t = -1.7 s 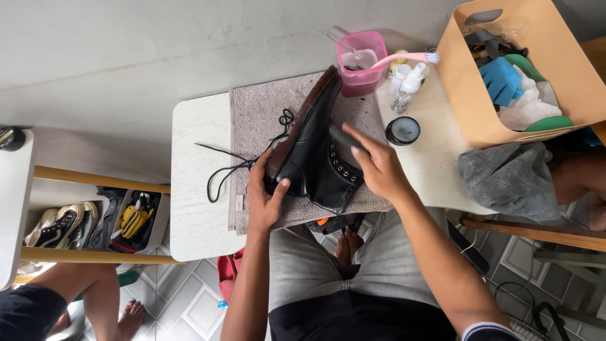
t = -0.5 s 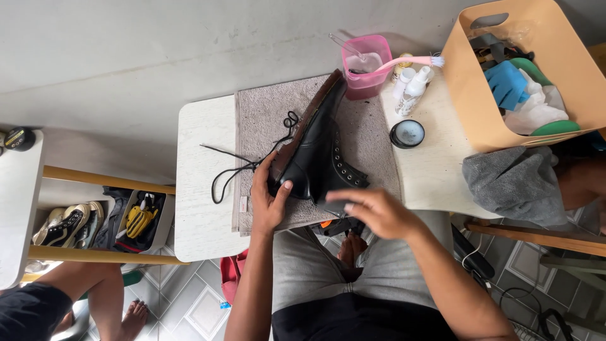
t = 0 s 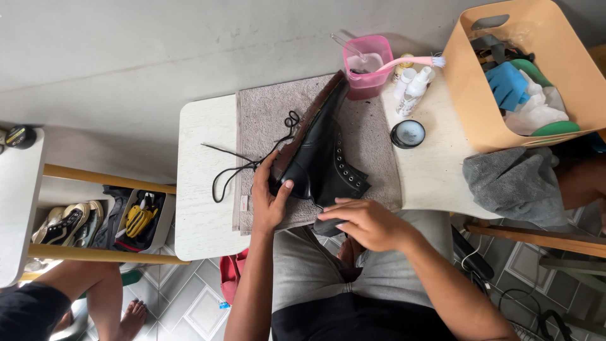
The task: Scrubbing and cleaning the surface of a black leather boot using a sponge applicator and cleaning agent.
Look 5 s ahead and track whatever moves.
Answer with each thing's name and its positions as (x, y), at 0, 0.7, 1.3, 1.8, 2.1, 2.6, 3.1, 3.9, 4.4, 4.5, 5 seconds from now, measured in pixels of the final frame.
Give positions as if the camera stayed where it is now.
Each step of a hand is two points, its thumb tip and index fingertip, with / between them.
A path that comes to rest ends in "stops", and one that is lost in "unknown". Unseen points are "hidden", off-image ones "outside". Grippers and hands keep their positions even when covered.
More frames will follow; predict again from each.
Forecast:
round black sponge applicator: (329, 225) (405, 136) (351, 148) (299, 213) (308, 160) (295, 182) (295, 183) (302, 230) (318, 151) (307, 162) (320, 162)
left hand: (289, 179)/(274, 149) (289, 179)/(274, 149) (272, 180)/(272, 150) (263, 183)/(273, 150) (253, 189)/(273, 149) (247, 190)/(273, 150) stops
right hand: (342, 218)/(322, 213) (409, 151)/(400, 135) (362, 155)/(351, 140) (317, 217)/(294, 214) (313, 177)/(296, 163) (303, 196)/(284, 187) (301, 197)/(285, 184) (316, 218)/(294, 207) (324, 166)/(315, 143) (309, 181)/(295, 164) (335, 175)/(322, 156)

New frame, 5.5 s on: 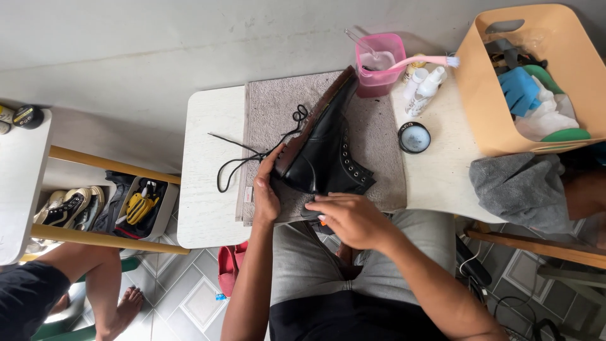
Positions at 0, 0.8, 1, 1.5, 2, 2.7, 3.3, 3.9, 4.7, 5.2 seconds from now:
black leather boot: (322, 147) (322, 150) (319, 147) (324, 153) (324, 153) (326, 154) (317, 135) stops
round black sponge applicator: (316, 210) (360, 143) (330, 160) (416, 138) (433, 130) (351, 103) (327, 154) (325, 156) (325, 173) (328, 159)
left hand: (255, 180)/(282, 143) (257, 180)/(283, 144) (257, 180)/(283, 146) (258, 179)/(283, 146) (257, 182)/(284, 149) (269, 138)/(284, 134) (317, 98)/(313, 73) (318, 105)/(306, 75) stops
right hand: (325, 211)/(307, 204) (366, 154)/(358, 134) (337, 172)/(327, 155) (419, 148)/(417, 131) (439, 140)/(438, 121) (361, 111)/(350, 94) (337, 165)/(317, 155) (342, 168)/(316, 162) (337, 175)/(316, 177) (339, 168)/(319, 165)

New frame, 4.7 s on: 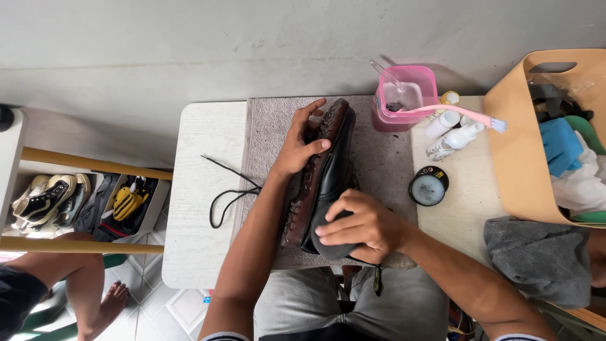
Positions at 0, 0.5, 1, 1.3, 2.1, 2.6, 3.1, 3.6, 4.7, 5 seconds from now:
black leather boot: (325, 180) (325, 181) (321, 187) (326, 183) (320, 191) (325, 195) (308, 199) (324, 185) (305, 156) (313, 183)
round black sponge applicator: (333, 233) (338, 218) (347, 178) (334, 244) (341, 181) (440, 191) (449, 207) (428, 133) (313, 180) (334, 130)
left hand: (332, 144)/(323, 99) (332, 143)/(324, 99) (332, 144)/(325, 100) (328, 143)/(324, 102) (312, 143)/(320, 99) (310, 143)/(319, 99) (272, 144)/(285, 81) (292, 156)/(305, 66) (278, 155)/(305, 72) (278, 158)/(306, 78)
right hand: (347, 238)/(322, 237) (350, 232)/(327, 222) (349, 207)/(328, 196) (355, 258)/(324, 248) (342, 202)/(327, 184) (430, 203)/(425, 182) (444, 214)/(442, 194) (426, 155)/(414, 122) (323, 202)/(299, 193) (330, 160)/(307, 149)

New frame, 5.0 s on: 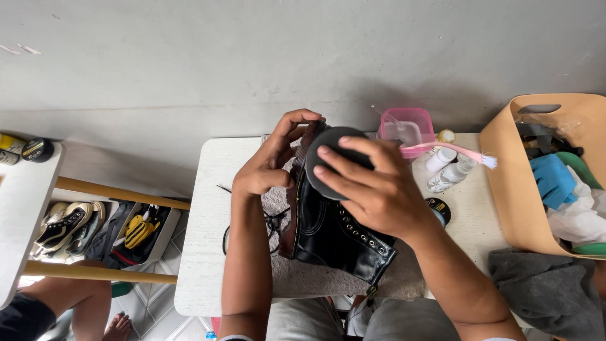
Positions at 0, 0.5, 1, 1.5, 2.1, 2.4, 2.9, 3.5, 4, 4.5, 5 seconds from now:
black leather boot: (320, 208) (317, 213) (323, 190) (313, 187) (326, 207) (327, 205) (338, 201) (343, 195) (335, 193) (318, 170) (320, 167)
round black sponge applicator: (339, 162) (341, 174) (320, 258) (329, 240) (342, 158) (339, 163) (367, 151) (383, 150) (376, 171) (351, 195) (368, 183)
left hand: (289, 186)/(314, 118) (288, 181)/(313, 114) (315, 156)/(319, 110) (295, 158)/(311, 111) (288, 173)/(310, 115) (287, 160)/(313, 115) (319, 204)/(326, 112) (311, 181)/(327, 116) (310, 135)/(317, 103) (288, 110)/(283, 89) (279, 106)/(272, 90)
right hand: (335, 188)/(315, 178) (341, 201)/(314, 192) (330, 264)/(324, 274) (337, 254)/(313, 255) (338, 183)/(324, 164) (336, 184)/(316, 174) (359, 159)/(355, 127) (379, 172)/(365, 145) (383, 180)/(366, 160) (361, 198)/(338, 199) (343, 237)/(330, 236)

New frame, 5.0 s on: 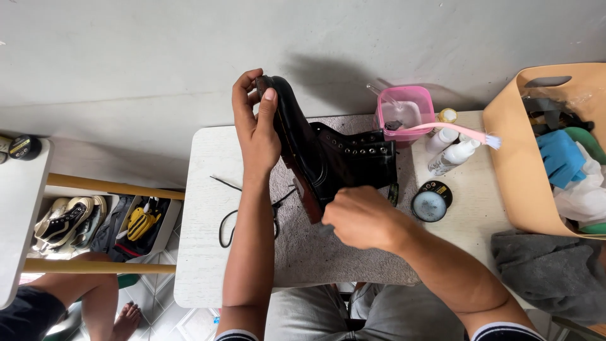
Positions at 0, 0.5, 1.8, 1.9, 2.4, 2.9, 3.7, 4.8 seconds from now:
black leather boot: (314, 156) (311, 177) (321, 197) (327, 205) (332, 194) (325, 162) (321, 191) (300, 211)
round black sponge applicator: (364, 173) (388, 155) (354, 154) (334, 158) (356, 140) (320, 196) (361, 164) (433, 210)
left hand: (267, 93)/(259, 75) (256, 114)/(281, 81) (271, 117)/(317, 97) (270, 121)/(323, 98) (276, 122)/(333, 104) (278, 123)/(332, 101) (251, 118)/(310, 97) (261, 141)/(304, 122)
right hand: (341, 227)/(328, 226) (387, 166)/(381, 144) (352, 181)/(326, 163) (335, 187)/(312, 178) (361, 155)/(333, 140) (319, 217)/(299, 214) (367, 167)/(351, 148) (430, 230)/(418, 206)

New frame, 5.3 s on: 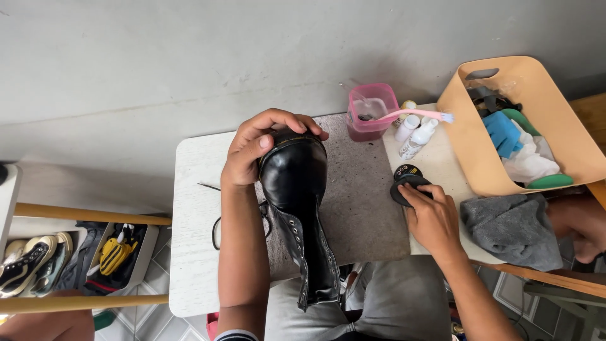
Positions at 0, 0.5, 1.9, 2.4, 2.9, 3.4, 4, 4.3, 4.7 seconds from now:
black leather boot: (297, 204) (305, 193) (302, 158) (323, 153) (319, 160) (301, 129) (313, 157) (303, 154) (303, 163)
round black sponge applicator: (410, 189) (425, 189) (327, 135) (336, 116) (322, 125) (328, 139) (323, 130) (320, 156) (316, 138)
left hand: (269, 144)/(304, 132) (262, 164)/(290, 131) (240, 122)/(262, 108) (274, 114)/(294, 105) (271, 104)/(288, 94) (261, 96)/(276, 84) (263, 114)/(280, 103) (254, 115)/(268, 103) (249, 123)/(266, 112)
right hand: (413, 207)/(400, 190) (426, 195)/(420, 178) (329, 142)/(325, 141) (335, 124)/(323, 101) (330, 146)/(309, 122) (342, 141)/(314, 132) (342, 140)/(328, 115) (338, 164)/(311, 149) (336, 150)/(313, 129)

